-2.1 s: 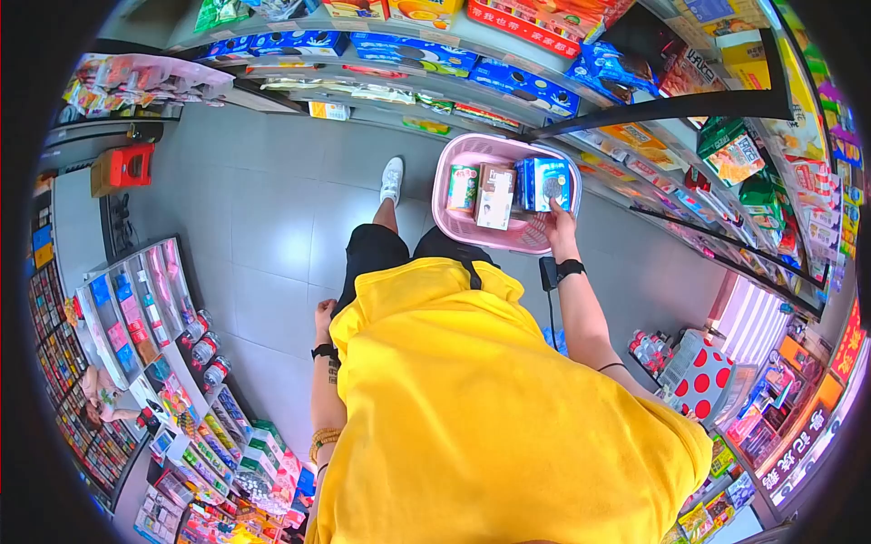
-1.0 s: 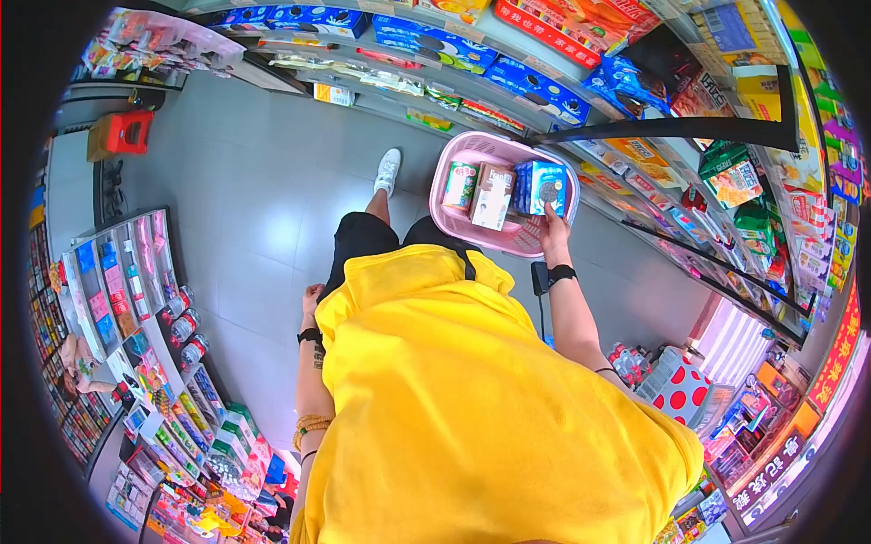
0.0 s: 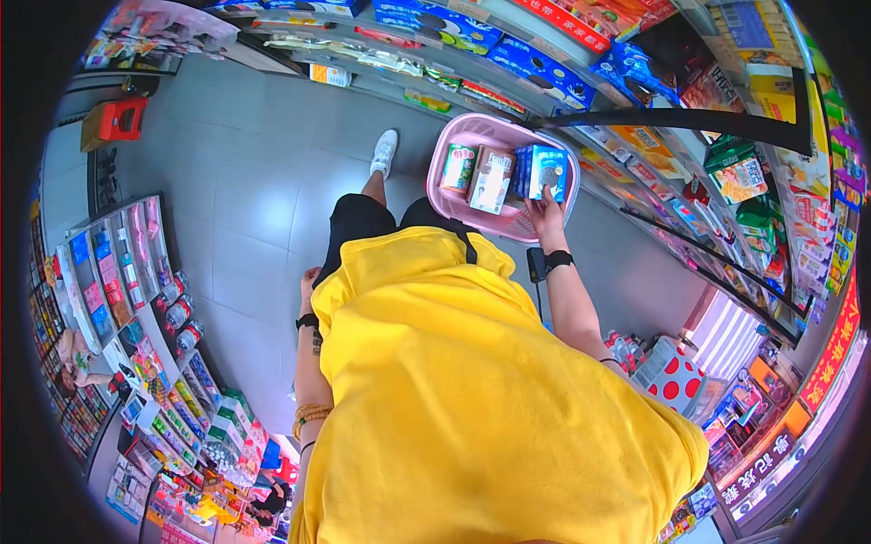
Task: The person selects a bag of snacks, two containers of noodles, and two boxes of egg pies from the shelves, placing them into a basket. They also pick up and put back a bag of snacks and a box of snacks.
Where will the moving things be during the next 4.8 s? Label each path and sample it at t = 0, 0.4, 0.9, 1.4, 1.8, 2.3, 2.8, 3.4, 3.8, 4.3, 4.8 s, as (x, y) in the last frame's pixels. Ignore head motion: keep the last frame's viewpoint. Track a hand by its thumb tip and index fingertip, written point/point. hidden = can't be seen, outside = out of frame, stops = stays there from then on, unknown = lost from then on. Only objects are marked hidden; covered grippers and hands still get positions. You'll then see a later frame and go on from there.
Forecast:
left hand: (319, 268)/(320, 268) (322, 266)/(321, 266) (321, 268)/(322, 268) (321, 266)/(320, 266) (313, 259)/(313, 259) (309, 249)/(309, 248) (316, 264)/(315, 264) (316, 261)/(315, 262) (316, 264)/(316, 263) (317, 262)/(316, 262) (318, 256)/(317, 254)

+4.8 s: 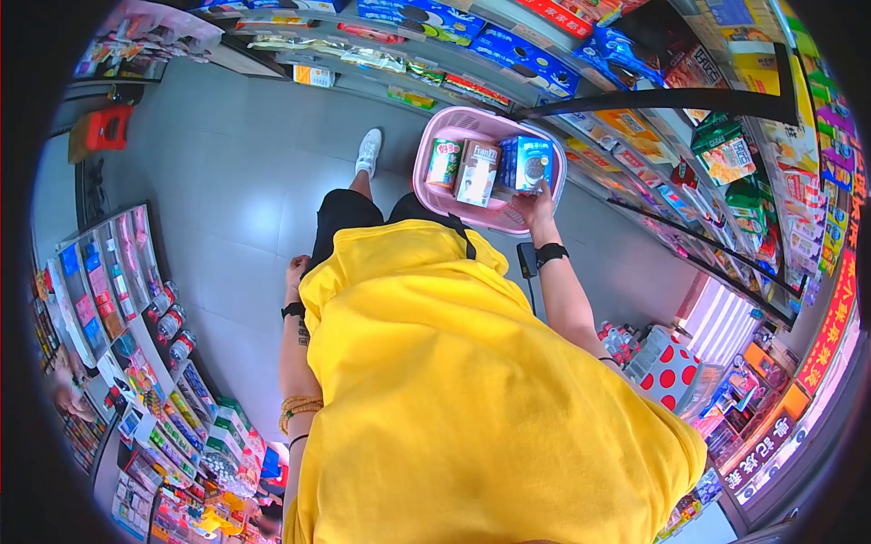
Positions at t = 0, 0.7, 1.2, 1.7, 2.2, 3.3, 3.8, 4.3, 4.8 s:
left hand: (306, 256)/(305, 255) (301, 267)/(299, 265) (271, 234)/(271, 231) (235, 282)/(236, 285) (260, 238)/(261, 235) (248, 260)/(249, 259) (243, 275)/(245, 276) (262, 231)/(264, 230) (266, 224)/(267, 223)
right hand: (542, 179)/(525, 179) (512, 232)/(512, 245) (469, 286)/(465, 294) (407, 341)/(405, 346) (396, 347)/(399, 350) (395, 334)/(399, 337) (396, 334)/(400, 336) (410, 332)/(415, 333) (421, 320)/(421, 321)

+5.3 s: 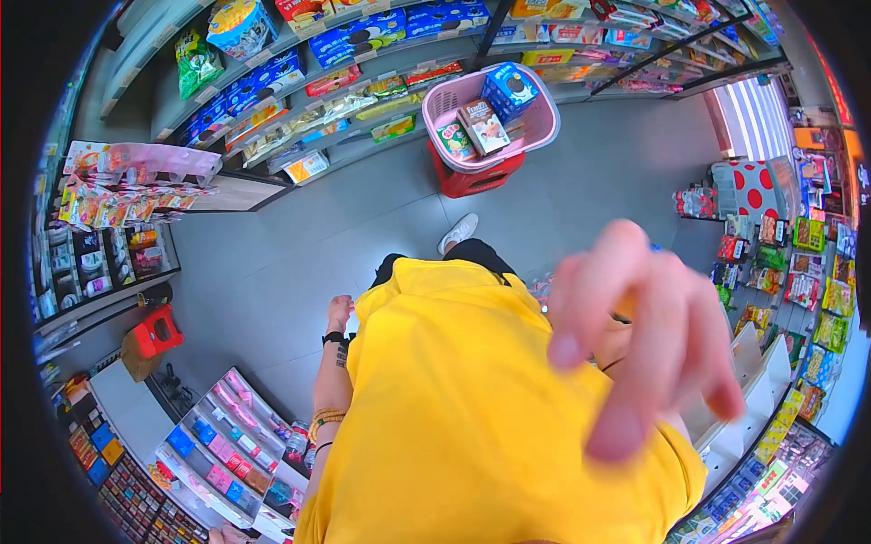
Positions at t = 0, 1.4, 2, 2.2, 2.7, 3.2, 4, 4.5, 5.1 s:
green snack bag: (196, 63) (196, 63) (196, 63) (196, 63) (196, 63) (199, 59) (177, 123) (236, 141) (305, 162)
left hand: (348, 296)/(349, 296) (339, 316)/(338, 320) (252, 151)/(242, 145) (193, 90)/(172, 94) (184, 67)/(170, 88) (196, 49)/(200, 59) (170, 135)/(181, 120) (240, 193)/(238, 141) (281, 146)/(292, 122)
right hand: (678, 411)/(635, 373) (514, 275)/(515, 276) (498, 204)/(496, 205) (494, 196)/(493, 198) (488, 208)/(487, 208) (463, 242)/(460, 240) (410, 205)/(411, 207) (236, 222)/(240, 140) (309, 212)/(338, 163)

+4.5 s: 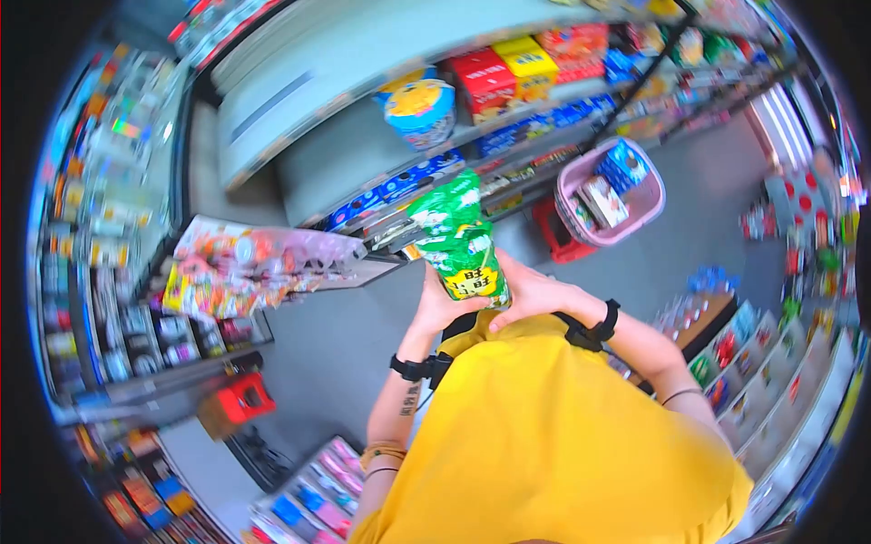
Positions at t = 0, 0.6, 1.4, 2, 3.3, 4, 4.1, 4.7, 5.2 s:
green snack bag: (460, 245) (530, 266) (603, 239) (618, 207) (654, 187) (646, 194) stops
left hand: (489, 302)/(464, 245) (518, 254)/(512, 226) (608, 225)/(584, 206) (497, 328)/(492, 333) (502, 372)/(497, 377) (505, 356)/(497, 364) (505, 355)/(497, 362) (468, 264)/(453, 259) (434, 166)/(383, 142)
right hand: (494, 330)/(478, 247) (556, 315)/(565, 267) (634, 267)/(600, 214) (623, 211)/(615, 202) (644, 191)/(664, 187) (642, 207)/(666, 195) (641, 208)/(666, 196) (659, 242)/(668, 237) (607, 263)/(607, 262)

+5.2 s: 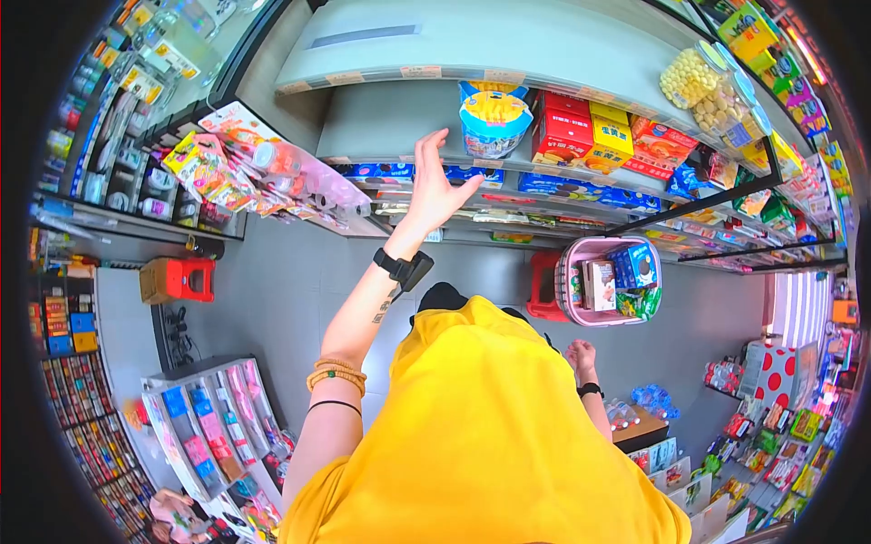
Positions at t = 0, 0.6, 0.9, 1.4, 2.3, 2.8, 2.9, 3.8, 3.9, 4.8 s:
blue snack cup with yellow lid: (494, 124) (495, 127) (498, 156) (542, 261) (603, 312) (587, 304) (576, 299) (600, 277) (600, 281) (604, 297)
blue snack cup with yellow lid: (493, 92) (493, 92) (493, 92) (493, 92) (489, 102) (487, 138) (495, 178) (597, 324) (597, 325) (594, 331)
blue snack cup with yellow lid: hidden hidden hidden hidden hidden (551, 95) (551, 95) (551, 95) (551, 95) (499, 91)
left hand: (478, 179)/(446, 131) (490, 157)/(463, 111) (480, 170)/(475, 136) (526, 301)/(528, 230) (501, 119)/(465, 73) (489, 157)/(477, 121) (499, 201)/(492, 159) unknown
right hand: (574, 340)/(575, 340) (550, 379)/(549, 377) (555, 355)/(556, 352) (525, 312)/(551, 256) (605, 343)/(613, 304) (576, 331)/(600, 285) (568, 334)/(590, 280) (604, 353)/(614, 293) (604, 354)/(616, 299) (594, 356)/(611, 316)

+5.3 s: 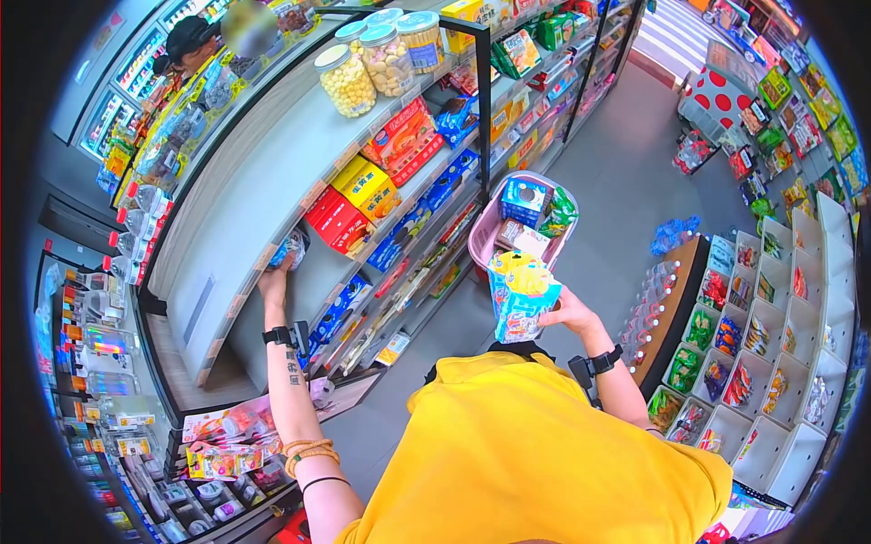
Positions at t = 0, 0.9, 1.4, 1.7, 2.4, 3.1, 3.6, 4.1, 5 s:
blue snack cup with yellow lid: (506, 276) (440, 306) (402, 350) (398, 359) (482, 314) (521, 269) (558, 212) (505, 237) (490, 244)
blue snack cup with yellow lid: (524, 302) (472, 327) (427, 354) (419, 358) (512, 297) (554, 247) (481, 271) (465, 297) (456, 296)
blue snack cup with yellow lid: (287, 253) (359, 338) (363, 386) (376, 403) (475, 337) (510, 268) (462, 291) (452, 317) (446, 318)
left hand: (290, 253)/(273, 246) (383, 352)/(349, 331) (394, 379)/(369, 366) (388, 383)/(375, 382) (469, 308)/(462, 315) (513, 267)/(489, 258) (450, 302)/(440, 298) (440, 334)/(433, 330) (435, 336)/(427, 335)
right hand: (539, 324)/(525, 283) (511, 337)/(470, 294) (461, 343)/(425, 317) (448, 339)/(416, 324) (535, 286)/(489, 279) (571, 250)/(522, 243) (567, 218)/(556, 205) (506, 247)/(510, 223) (500, 257)/(491, 241)

